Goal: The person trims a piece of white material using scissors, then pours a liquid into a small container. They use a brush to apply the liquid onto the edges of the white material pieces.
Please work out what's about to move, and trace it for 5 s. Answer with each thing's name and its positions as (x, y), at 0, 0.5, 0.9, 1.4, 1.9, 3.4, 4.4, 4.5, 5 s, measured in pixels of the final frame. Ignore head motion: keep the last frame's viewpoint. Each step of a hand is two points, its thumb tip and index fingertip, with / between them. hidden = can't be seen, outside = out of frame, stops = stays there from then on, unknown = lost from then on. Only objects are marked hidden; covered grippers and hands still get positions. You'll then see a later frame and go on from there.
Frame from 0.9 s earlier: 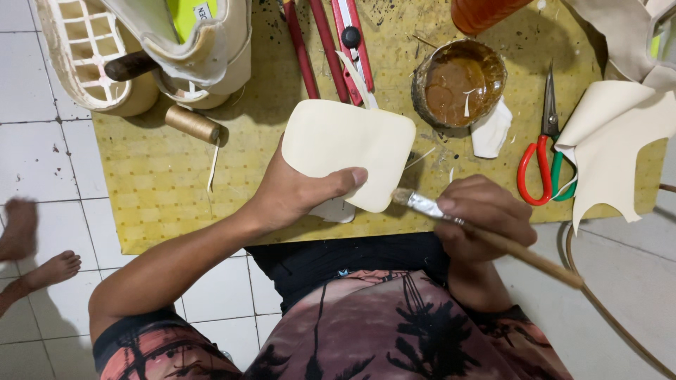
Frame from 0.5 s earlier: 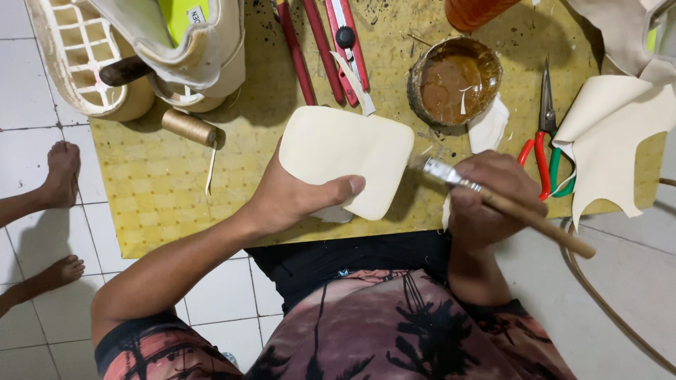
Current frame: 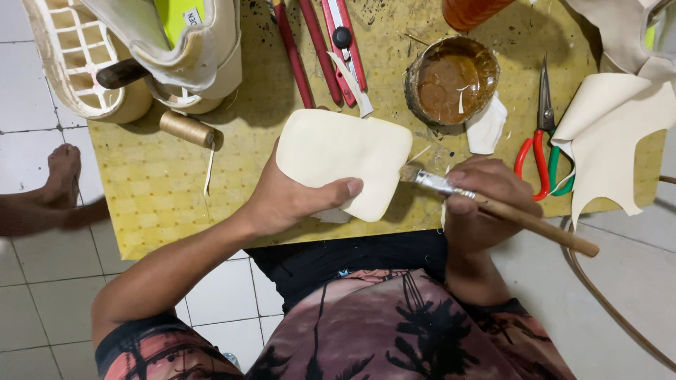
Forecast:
wooden-handled brush: (496, 208) (469, 244) (514, 213) (529, 203) (524, 181) (394, 199) (512, 234) (497, 239) (525, 243)
cream rounded rectangular piece: (344, 160) (337, 146) (351, 167) (356, 175) (316, 77) (344, 88) stops
white shoe tongue with printed label: (332, 215) (332, 215) (332, 215) (332, 215) (332, 215) (328, 236) (371, 258) (373, 259) (409, 286)
left hand: (355, 186)/(348, 132) (349, 170)/(339, 119) (346, 200)/(356, 136) (354, 204)/(360, 163) (300, 88)/(300, 55) (317, 204)/(309, 198) (374, 224)/(371, 222) (377, 225)/(373, 219) (419, 247)/(415, 239)
right hand: (457, 197)/(458, 184) (423, 235)/(427, 213) (480, 207)/(480, 187) (489, 193)/(499, 176) (513, 170)/(524, 153) (355, 209)/(379, 201) (464, 215)/(494, 240) (444, 220)/(479, 243) (458, 246)/(504, 248)

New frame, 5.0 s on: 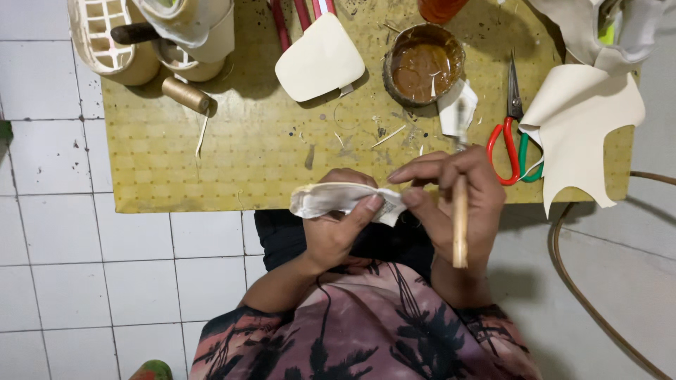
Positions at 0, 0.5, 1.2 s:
wooden-handled brush: (461, 182) (499, 170) (479, 70)
white shoe tongue with printed label: (346, 202) (339, 189) (326, 178)
left hand: (375, 196)/(373, 191) (377, 197)/(364, 188) (349, 185)/(340, 164)
right hand: (402, 185)/(444, 189) (479, 152)/(483, 162) (443, 69)/(439, 64)

